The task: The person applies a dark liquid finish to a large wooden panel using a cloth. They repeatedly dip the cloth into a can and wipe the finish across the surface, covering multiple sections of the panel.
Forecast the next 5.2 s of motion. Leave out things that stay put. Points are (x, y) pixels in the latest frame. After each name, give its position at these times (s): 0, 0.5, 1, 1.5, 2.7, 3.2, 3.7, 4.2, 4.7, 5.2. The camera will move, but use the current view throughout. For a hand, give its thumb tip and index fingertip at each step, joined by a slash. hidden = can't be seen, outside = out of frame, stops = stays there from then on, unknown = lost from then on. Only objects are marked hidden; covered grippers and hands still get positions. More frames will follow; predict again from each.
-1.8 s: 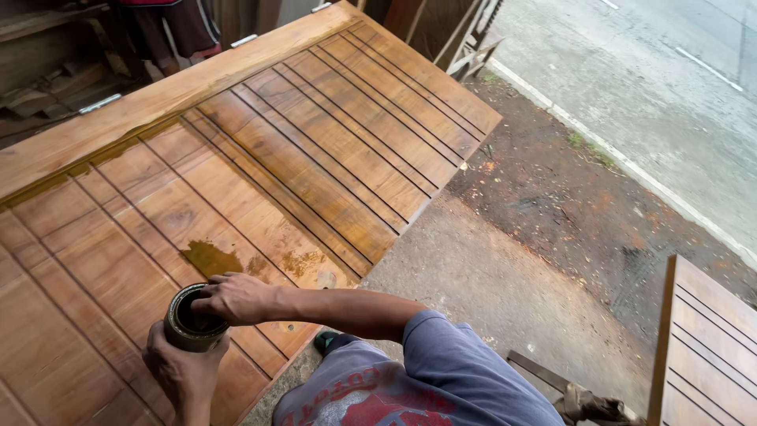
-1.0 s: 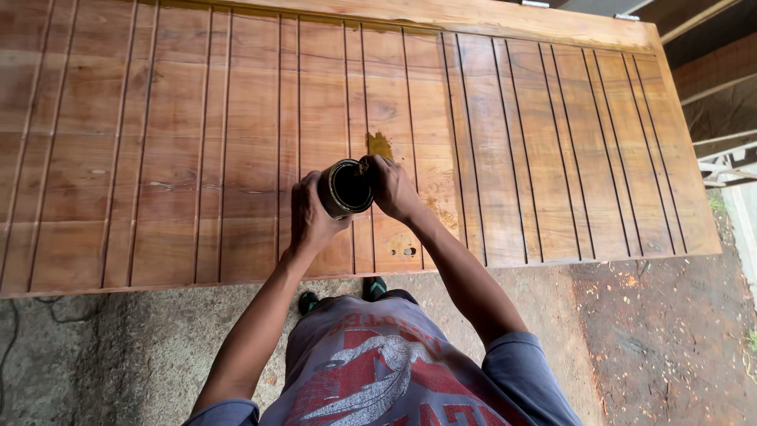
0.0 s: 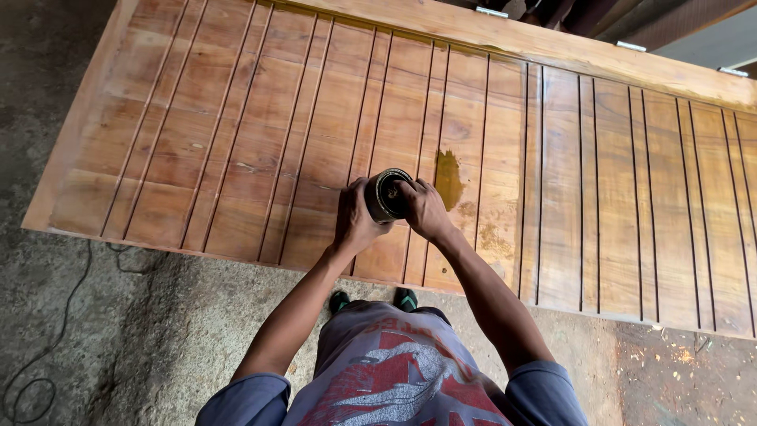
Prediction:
open metal can of finish: (387, 195) (346, 164) (305, 131) (290, 116) (306, 135) stops
dark stained cloth: (394, 192) (371, 168) (424, 169) (522, 215) (496, 205) (489, 207) (501, 205) (505, 194) (502, 195) (494, 204)
left hand: (391, 219)/(371, 179) (360, 180)/(334, 155) (322, 153)/(283, 127) (308, 143)/(273, 114) (370, 171)/(351, 151) (383, 149)/(363, 126) (392, 146)/(370, 127) (386, 153)/(364, 131) (389, 149)/(366, 128) (391, 152)/(371, 129)
right hand: (401, 204)/(395, 183) (373, 174)/(369, 158) (428, 169)/(426, 168) (519, 212)/(524, 215) (502, 207)/(506, 200) (495, 210)/(500, 199) (501, 209)/(504, 205) (516, 195)/(517, 187) (488, 209)/(493, 191) (469, 223)/(486, 194)

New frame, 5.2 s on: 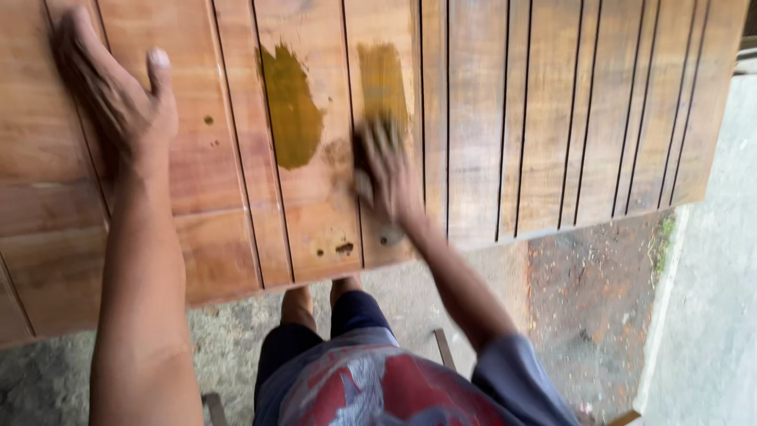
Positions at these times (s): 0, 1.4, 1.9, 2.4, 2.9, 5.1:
dark stained cloth: (378, 136) outside outside (365, 143) (365, 113) outside
left hand: (159, 68)/(85, 19) (166, 50)/(83, 5) (163, 51)/(78, 11) (171, 55)/(86, 16) (161, 57)/(77, 17) (171, 52)/(86, 9)
right hand: (343, 177)/(364, 120) outside outside (330, 186)/(358, 136) (354, 124)/(350, 87) outside

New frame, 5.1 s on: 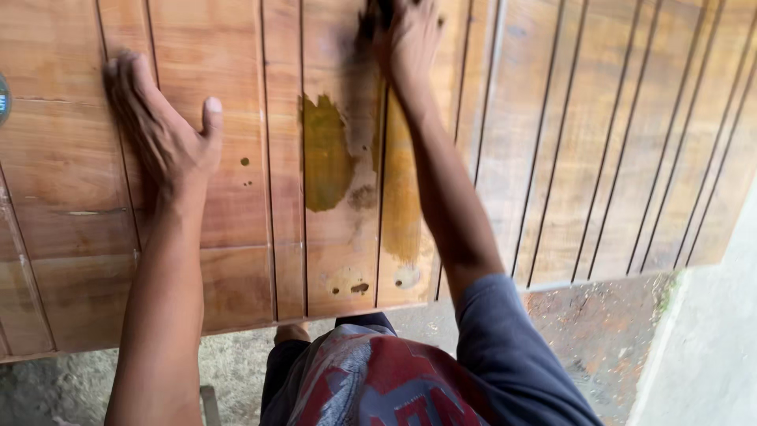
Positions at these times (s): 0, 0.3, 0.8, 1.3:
dark stained cloth: (381, 17) (371, 192) (377, 170) (381, 50)
left hand: (215, 96)/(139, 53) (205, 112)/(134, 67) (212, 93)/(134, 51) (215, 92)/(137, 54)
right hand: (391, 6)/outside (373, 175)/(380, 166) (389, 164)/(391, 147) (388, 38)/(394, 31)

